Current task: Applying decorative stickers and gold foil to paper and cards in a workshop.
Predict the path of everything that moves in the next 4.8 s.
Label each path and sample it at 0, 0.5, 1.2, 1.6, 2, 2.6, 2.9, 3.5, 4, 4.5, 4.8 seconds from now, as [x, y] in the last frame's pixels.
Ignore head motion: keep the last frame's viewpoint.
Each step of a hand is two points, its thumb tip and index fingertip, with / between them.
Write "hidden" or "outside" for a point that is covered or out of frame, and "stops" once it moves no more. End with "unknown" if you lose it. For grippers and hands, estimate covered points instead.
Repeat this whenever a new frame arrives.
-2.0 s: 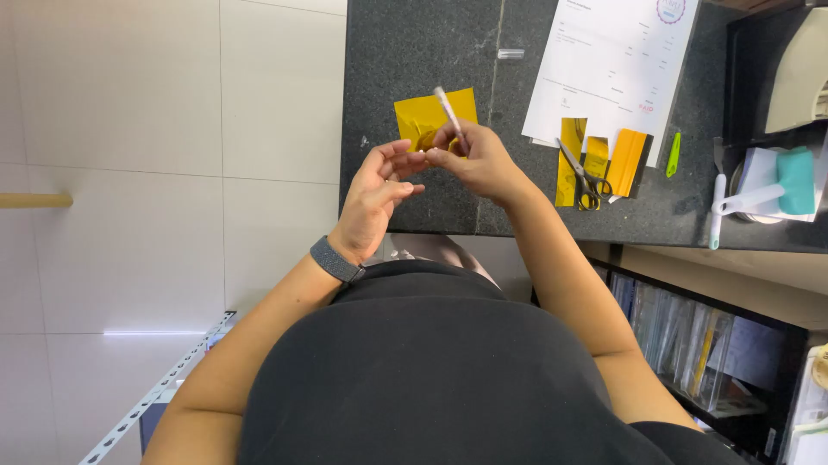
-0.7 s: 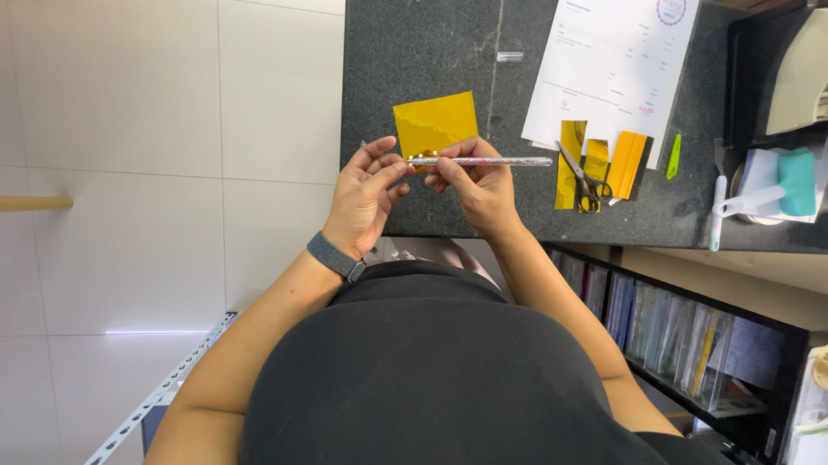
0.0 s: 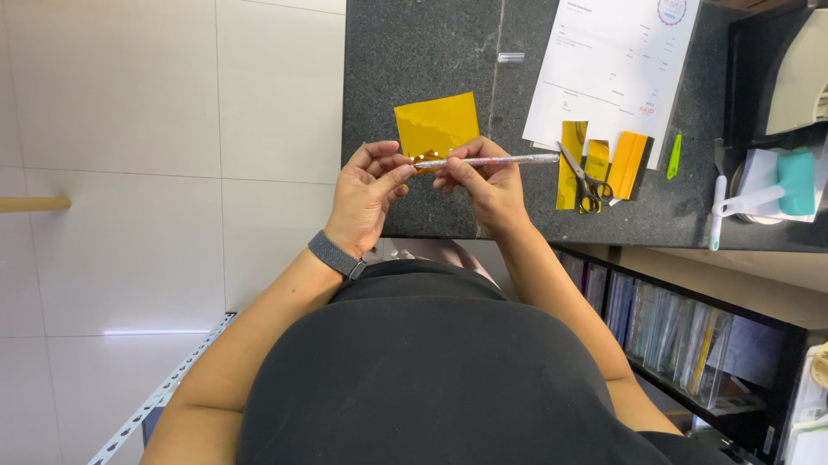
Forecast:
glittery pink weeding pen: [486, 161] [526, 142] [504, 134] [500, 134] [498, 136] [499, 135] [485, 138] [467, 135] [466, 135] [476, 133] [473, 169]
left hand: [409, 169]/[396, 145] [407, 173]/[393, 150] [438, 179]/[434, 143] [439, 184]/[434, 145] [439, 185]/[435, 145] [438, 184]/[437, 139] [412, 178]/[410, 150] [407, 192]/[408, 161] [407, 193]/[408, 167] [407, 192]/[412, 168] [408, 192]/[406, 162]
right hand: [450, 159]/[450, 158] [496, 132]/[496, 135] [471, 130]/[471, 133] [468, 131]/[468, 135] [466, 131]/[467, 136] [468, 132]/[467, 136] [459, 140]/[464, 139] [437, 144]/[443, 142] [436, 145]/[442, 143] [443, 136]/[446, 136] [432, 158]/[442, 152]

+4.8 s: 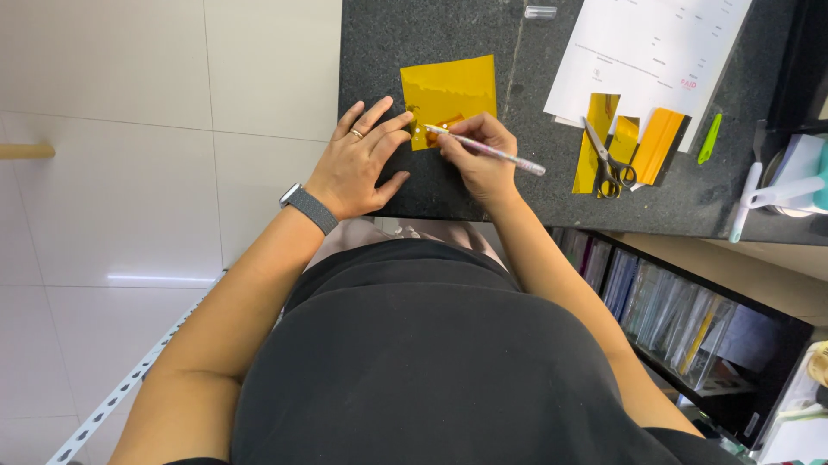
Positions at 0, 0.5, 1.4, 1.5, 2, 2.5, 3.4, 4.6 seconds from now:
glittery pink weeding pen: [485, 149] [477, 162] [476, 163] [476, 163] [476, 163] [478, 163] [477, 164] [554, 144]
right hand: [440, 134]/[451, 127] [439, 149]/[438, 147] [437, 149]/[438, 147] [437, 148]/[437, 147] [437, 147]/[438, 147] [439, 146]/[440, 146] [438, 147]/[439, 147] [519, 121]/[521, 120]

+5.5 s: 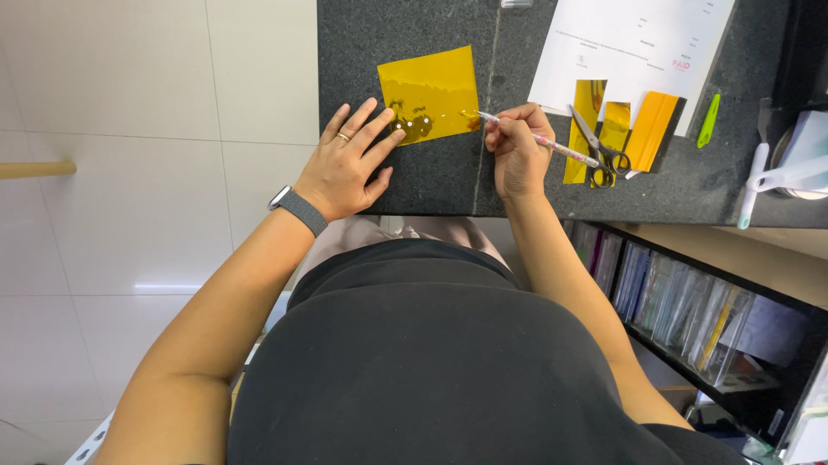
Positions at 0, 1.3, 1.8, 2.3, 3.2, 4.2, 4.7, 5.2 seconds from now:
glittery pink weeding pen: [540, 139] [605, 108] [589, 46] hidden hidden hidden hidden hidden
left hand: [392, 167]/[404, 133] [416, 178]/[420, 173] [413, 176]/[416, 174] [299, 184]/[310, 174] outside outside outside outside
right hand: [502, 120]/[503, 117] [584, 85]/[544, 110] [566, 72]/[578, 67] [506, 47]/[523, 1] outside outside outside outside

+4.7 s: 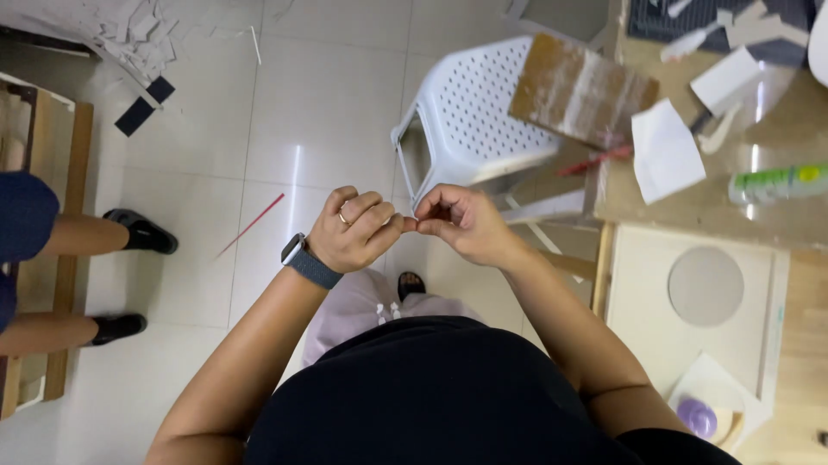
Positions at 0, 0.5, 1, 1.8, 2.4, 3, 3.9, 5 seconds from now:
left hand: [407, 214]/[396, 222] outside outside outside outside outside outside outside
right hand: [415, 227]/[417, 215] outside outside outside outside outside outside [303, 50]/[307, 51]

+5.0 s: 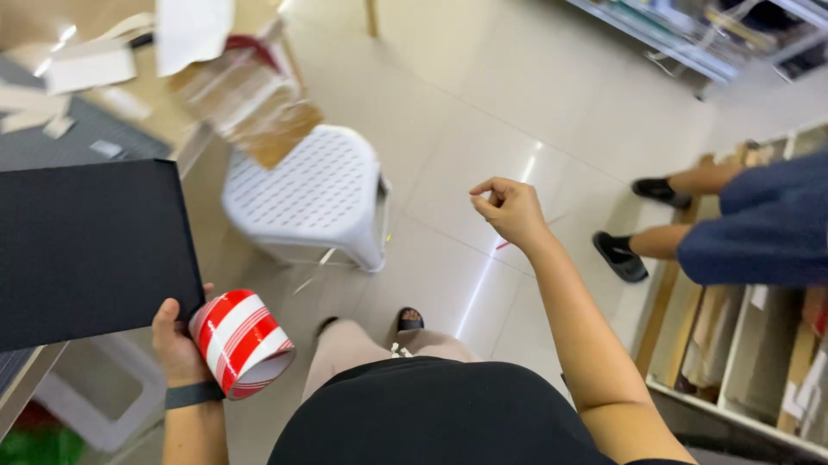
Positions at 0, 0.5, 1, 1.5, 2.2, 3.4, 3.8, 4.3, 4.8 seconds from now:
red and white striped tape roll: [242, 344] [383, 113] outside outside outside outside outside outside outside
flat black box: [91, 252] outside outside outside outside outside outside outside outside
left hand: [172, 305]/[202, 292] [348, 56]/[364, 58] outside outside outside outside outside outside outside
right hand: [476, 201]/[473, 201] [616, 130]/[605, 109] [593, 109]/[594, 112] outside outside outside outside outside outside

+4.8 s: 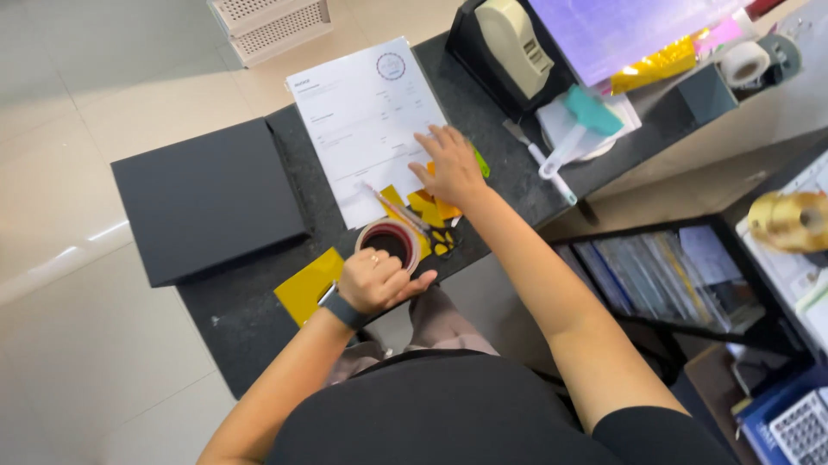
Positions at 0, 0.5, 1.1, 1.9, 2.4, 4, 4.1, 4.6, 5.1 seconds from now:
red and white striped tape roll: [388, 247] [390, 249] [390, 249] [390, 249] [390, 249] [390, 249] [390, 249] [385, 248] [404, 86]
white invoice papers: [373, 127] [367, 140] [361, 95] outside outside hidden hidden hidden hidden
black and yellow scissors: [430, 231] [430, 231] [430, 231] [430, 231] [430, 231] [430, 231] [430, 231] [434, 241] [482, 200]
orange squeegee: [444, 198] [451, 176] [451, 179] [452, 180] [452, 180] [452, 180] [452, 180] [447, 181] [478, 148]
long gold foil strip: [402, 217] [402, 217] [402, 217] [402, 217] [402, 217] [402, 217] [402, 217] [408, 228] [447, 198]
clear plastic pen cap: hidden hidden [389, 203] [389, 203] [389, 203] [389, 203] [389, 203] [415, 189] [439, 177]
small lime green tool: [480, 161] [480, 161] [480, 161] [480, 161] [480, 161] [480, 161] [480, 161] [480, 161] [502, 138]
left hand: [432, 275]/[394, 288] [342, 83]/[284, 61] [346, 63]/[339, 47] outside outside [377, 76]/[396, 102] [374, 154]/[375, 152] [403, 270]/[369, 209] [426, 118]/[394, 52]
right hand: [412, 167]/[417, 137] [443, 212]/[436, 178] [449, 213]/[440, 180] outside outside outside outside [391, 223]/[376, 214] [448, 182]/[434, 174]

